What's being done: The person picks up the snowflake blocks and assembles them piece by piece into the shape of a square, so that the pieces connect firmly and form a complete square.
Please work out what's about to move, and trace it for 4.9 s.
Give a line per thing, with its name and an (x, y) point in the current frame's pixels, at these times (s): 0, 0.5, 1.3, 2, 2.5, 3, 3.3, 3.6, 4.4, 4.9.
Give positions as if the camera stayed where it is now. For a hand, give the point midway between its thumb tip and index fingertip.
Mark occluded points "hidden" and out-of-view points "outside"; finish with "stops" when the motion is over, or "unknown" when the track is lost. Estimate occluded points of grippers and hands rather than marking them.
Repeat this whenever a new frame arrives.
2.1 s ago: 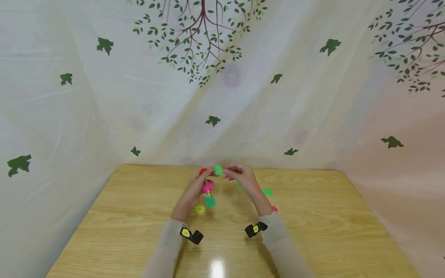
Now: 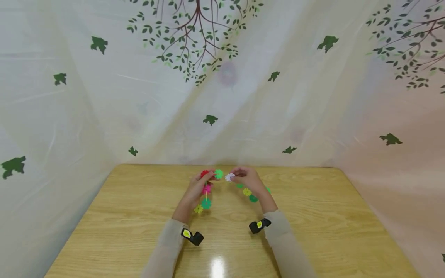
multicolored snowflake block assembly: (207, 188) (209, 189) (210, 188) (211, 188) (210, 189) (209, 191) (213, 199) (214, 204) stops
left hand: (215, 171) (216, 172) (217, 171) (218, 172) (217, 172) (219, 177) (222, 183) stops

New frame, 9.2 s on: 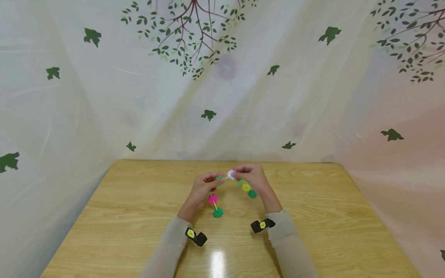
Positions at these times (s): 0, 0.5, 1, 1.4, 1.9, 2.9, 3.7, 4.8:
multicolored snowflake block assembly: (213, 198) (220, 199) (226, 202) (227, 203) (226, 200) (226, 199) (225, 200) (221, 201)
white snowflake block: (225, 178) (230, 184) (227, 185) (225, 186) (223, 184) (222, 184) (220, 185) (217, 187)
white snowflake block: (231, 175) (232, 177) (228, 178) (226, 179) (223, 177) (221, 177) (219, 178) (217, 179)
light green snowflake block: hidden hidden (266, 187) hidden hidden (266, 185) (247, 176) (225, 178)
right hand: (233, 172) (233, 172) (228, 173) (227, 174) (250, 184) (266, 186) (248, 176) (227, 179)

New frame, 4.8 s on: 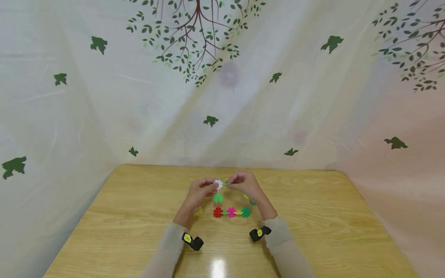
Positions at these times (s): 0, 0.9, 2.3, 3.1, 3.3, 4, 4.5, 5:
right hand: (228, 184) (229, 185) (227, 185) (232, 184) (238, 185) (269, 201) (274, 212) (273, 211)

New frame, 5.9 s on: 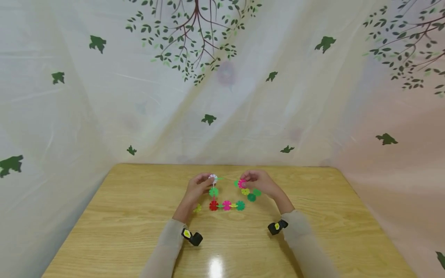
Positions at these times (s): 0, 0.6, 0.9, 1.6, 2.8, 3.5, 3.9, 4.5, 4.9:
pink snowflake block: (243, 183) (230, 176) (229, 177) (228, 178) (227, 177) (225, 178) (224, 179) (222, 180) (220, 180)
right hand: (242, 182) (230, 174) (229, 175) (228, 175) (228, 175) (226, 175) (225, 175) (223, 177) (228, 175)

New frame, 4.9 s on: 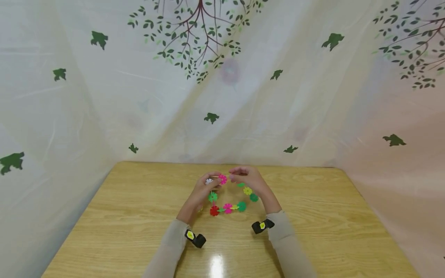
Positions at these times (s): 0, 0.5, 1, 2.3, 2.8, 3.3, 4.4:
light green snowflake block: (261, 192) (261, 192) (261, 192) (262, 192) (256, 186) (237, 176) (232, 180)
right hand: (231, 174) (249, 181) (261, 190) (261, 194) (257, 185) (237, 176) (231, 180)

